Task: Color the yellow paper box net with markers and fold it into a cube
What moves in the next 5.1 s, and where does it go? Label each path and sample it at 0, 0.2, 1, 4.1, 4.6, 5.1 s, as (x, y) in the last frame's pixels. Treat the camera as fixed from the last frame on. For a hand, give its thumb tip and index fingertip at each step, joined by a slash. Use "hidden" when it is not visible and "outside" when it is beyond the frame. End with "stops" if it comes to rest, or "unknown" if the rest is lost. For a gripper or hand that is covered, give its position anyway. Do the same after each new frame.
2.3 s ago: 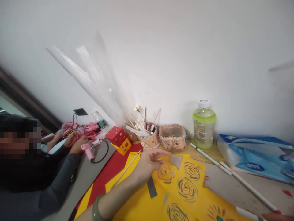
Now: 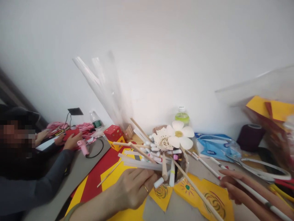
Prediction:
ceramic pen holder with markers and sticks: (169, 165) (172, 171) (188, 193) (166, 167) (136, 137) (143, 136)
white marker with gray band: hidden hidden (218, 177) hidden (280, 143) (283, 186)
left hand: (152, 185)/(167, 176) (153, 189)/(167, 181) (172, 211)/(178, 204) (153, 171)/(157, 167) (133, 137)/(135, 138) (141, 137)/(143, 136)

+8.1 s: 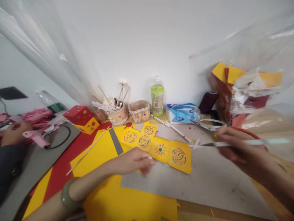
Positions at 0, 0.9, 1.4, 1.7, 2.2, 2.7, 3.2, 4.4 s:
yellow paper box net with drawings: (154, 148) (156, 143) stops
white marker with gray band: hidden (198, 145) (198, 146) (199, 146) (198, 147) (207, 143) stops
left hand: (157, 162)/(148, 173) (173, 170)/(172, 159) stops

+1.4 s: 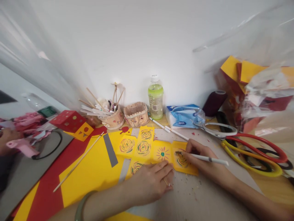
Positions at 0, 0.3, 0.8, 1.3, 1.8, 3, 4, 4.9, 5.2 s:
white marker with gray band: (204, 158) (204, 159) (203, 160) (215, 157) (215, 158) stops
right hand: (182, 152)/(191, 158) (183, 151)/(192, 157) (182, 153)/(191, 160) (190, 152)/(201, 158) (193, 151)/(204, 158) (193, 155)/(202, 160) (188, 151)/(200, 160) (193, 158)/(203, 163) (194, 159)/(203, 163)

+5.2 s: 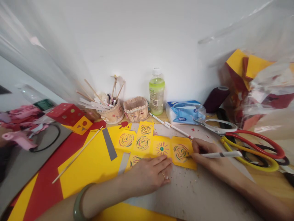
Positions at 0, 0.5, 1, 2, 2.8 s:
yellow paper box net with drawings: (153, 147) (153, 147) (153, 148) (155, 143) (171, 161)
white marker with gray band: (215, 155) (237, 145) (211, 151) (226, 150) (234, 173)
small white marker cap: hidden hidden hidden (142, 136) (167, 169)
left hand: (171, 181)/(171, 166) (168, 179)/(170, 167) (166, 170)/(170, 164) (150, 134)/(148, 139) (178, 175)/(174, 166)
right hand: (193, 154)/(203, 157) (207, 130)/(202, 136) (193, 143)/(189, 141) (206, 135)/(201, 131) (199, 161)/(209, 172)

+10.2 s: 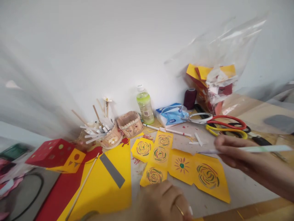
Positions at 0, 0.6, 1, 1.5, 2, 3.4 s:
white marker with light green band: (248, 150) (183, 140) (182, 142) (183, 142) (183, 142) (189, 131)
left hand: (183, 200)/(177, 206) (178, 186)/(179, 184) (175, 182)/(177, 184) (180, 188)/(177, 187) (177, 187)/(177, 186) (178, 183)/(178, 184)
right hand: (217, 142)/(222, 151) (168, 144)/(176, 143) (168, 145)/(175, 146) (169, 145)/(177, 145) (170, 145)/(177, 145) (172, 127)/(181, 136)

